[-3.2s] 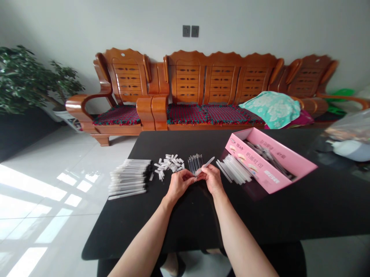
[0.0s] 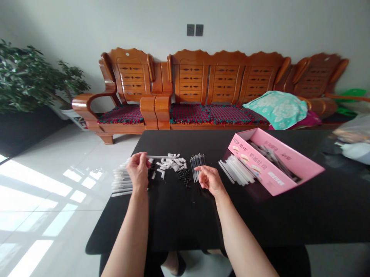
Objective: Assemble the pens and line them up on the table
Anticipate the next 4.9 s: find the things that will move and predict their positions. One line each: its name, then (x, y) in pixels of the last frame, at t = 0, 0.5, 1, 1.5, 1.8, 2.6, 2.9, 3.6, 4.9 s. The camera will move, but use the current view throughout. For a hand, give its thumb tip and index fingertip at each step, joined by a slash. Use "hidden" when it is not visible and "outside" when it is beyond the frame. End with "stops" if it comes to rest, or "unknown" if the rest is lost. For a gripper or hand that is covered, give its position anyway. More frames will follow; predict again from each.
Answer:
translucent white pen: (154, 157) (135, 164) hidden hidden hidden hidden hidden hidden hidden
translucent white pen barrel: hidden hidden hidden hidden (224, 165) (209, 169) stops
left hand: (145, 154)/(147, 154) (120, 160)/(118, 163) (118, 162)/(117, 162) (164, 159)/(166, 158) (172, 166)/(175, 165) (193, 173)/(193, 169) (193, 174)/(192, 173) (194, 177)/(192, 176) (189, 177)/(188, 176)
right hand: (203, 167)/(196, 170) (202, 168)/(196, 171) (219, 164)/(217, 164) (223, 172)/(224, 172) (225, 169)/(225, 172) (213, 164)/(212, 167) stops

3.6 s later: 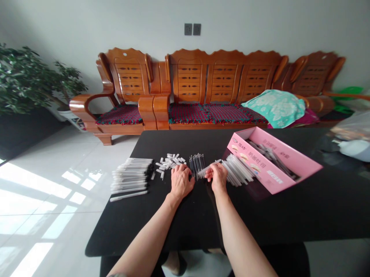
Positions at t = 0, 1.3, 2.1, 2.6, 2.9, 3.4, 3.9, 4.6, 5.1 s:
translucent white pen barrel: (209, 167) (209, 168) (209, 167) (217, 164) (224, 162) (224, 162) (216, 162) (210, 165) (209, 165)
thin pen ink refill: hidden hidden (190, 167) (193, 169) (201, 170) (202, 171) (202, 171) hidden hidden
left hand: (194, 177)/(192, 176) (189, 177)/(188, 176) (186, 177)/(185, 177) (186, 176)/(187, 178) (189, 179)/(190, 180) (190, 179)/(191, 181) (194, 179)/(195, 181) (187, 173)/(188, 171) (188, 168)/(189, 167)
right hand: (211, 164)/(211, 167) (210, 165)/(210, 168) (210, 165)/(210, 168) (221, 162)/(221, 164) (230, 161)/(229, 162) (229, 161)/(228, 161) (216, 162)/(216, 163) (212, 164)/(210, 164) (210, 164)/(209, 165)

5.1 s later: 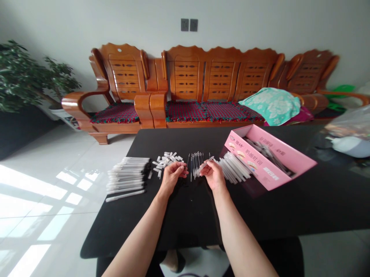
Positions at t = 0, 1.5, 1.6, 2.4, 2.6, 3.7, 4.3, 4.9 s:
left hand: (185, 166)/(186, 166) (191, 171)/(189, 173) (191, 171)/(189, 172) (191, 170)/(191, 174) (191, 170)/(190, 175) (191, 171)/(189, 169) (190, 171)/(190, 178) (191, 171)/(190, 173)

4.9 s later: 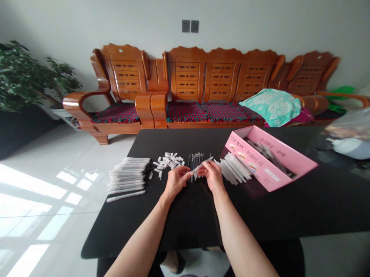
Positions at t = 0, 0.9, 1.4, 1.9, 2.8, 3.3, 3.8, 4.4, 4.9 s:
left hand: (192, 172)/(190, 174) (177, 167)/(179, 166) (176, 168)/(178, 166) (182, 171)/(183, 170) (178, 166)/(180, 166) (180, 168)/(182, 168) (180, 164)/(181, 163) (177, 163)/(179, 156) (184, 167)/(183, 166)
right hand: (204, 162)/(204, 164) (204, 164)/(200, 165) (202, 164)/(198, 165) (202, 165)/(198, 165) (201, 165)/(196, 165) (201, 165)/(196, 166) (200, 166)/(196, 166) (203, 166)/(197, 165) (205, 163)/(200, 163)

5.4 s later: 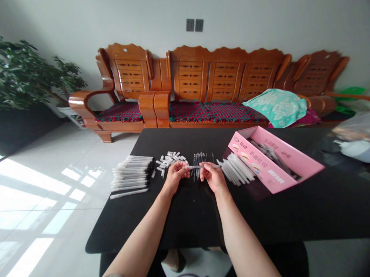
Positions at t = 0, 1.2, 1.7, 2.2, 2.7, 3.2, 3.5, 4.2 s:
translucent white pen barrel: (202, 167) (202, 169) (159, 156) (133, 163) hidden hidden hidden hidden
translucent white pen barrel: hidden hidden hidden hidden (221, 162) (219, 165) (216, 165) (210, 164)
left hand: (189, 167)/(187, 167) (199, 174)/(201, 169) (154, 157)/(155, 153) (117, 164)/(120, 162) (124, 161)/(122, 157) (185, 167)/(186, 166) (197, 180)/(192, 179) (187, 177)/(185, 179)

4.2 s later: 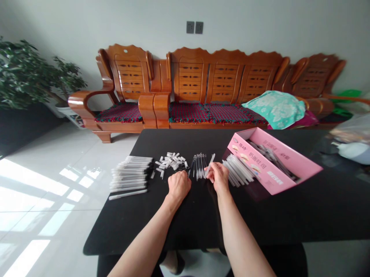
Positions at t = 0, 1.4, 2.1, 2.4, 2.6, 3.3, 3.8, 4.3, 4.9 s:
translucent white pen barrel: (210, 165) (220, 163) (220, 164) (210, 164) (219, 165) (213, 164) (211, 164) (207, 165) (206, 165)
thin pen ink refill: (191, 166) (200, 173) (204, 173) (200, 174) hidden hidden hidden hidden hidden
left hand: (187, 178)/(185, 180) (188, 181)/(187, 182) (191, 181)/(192, 182) (196, 175)/(196, 176) (180, 166)/(180, 162) (187, 173)/(187, 173) (196, 175)/(194, 173) stops
right hand: (211, 162)/(211, 166) (223, 161)/(226, 159) (220, 162)/(221, 160) (211, 165)/(210, 162) (219, 163)/(219, 161) (214, 164)/(213, 161) (211, 165)/(210, 162) (207, 165)/(207, 163) (205, 166)/(206, 165)

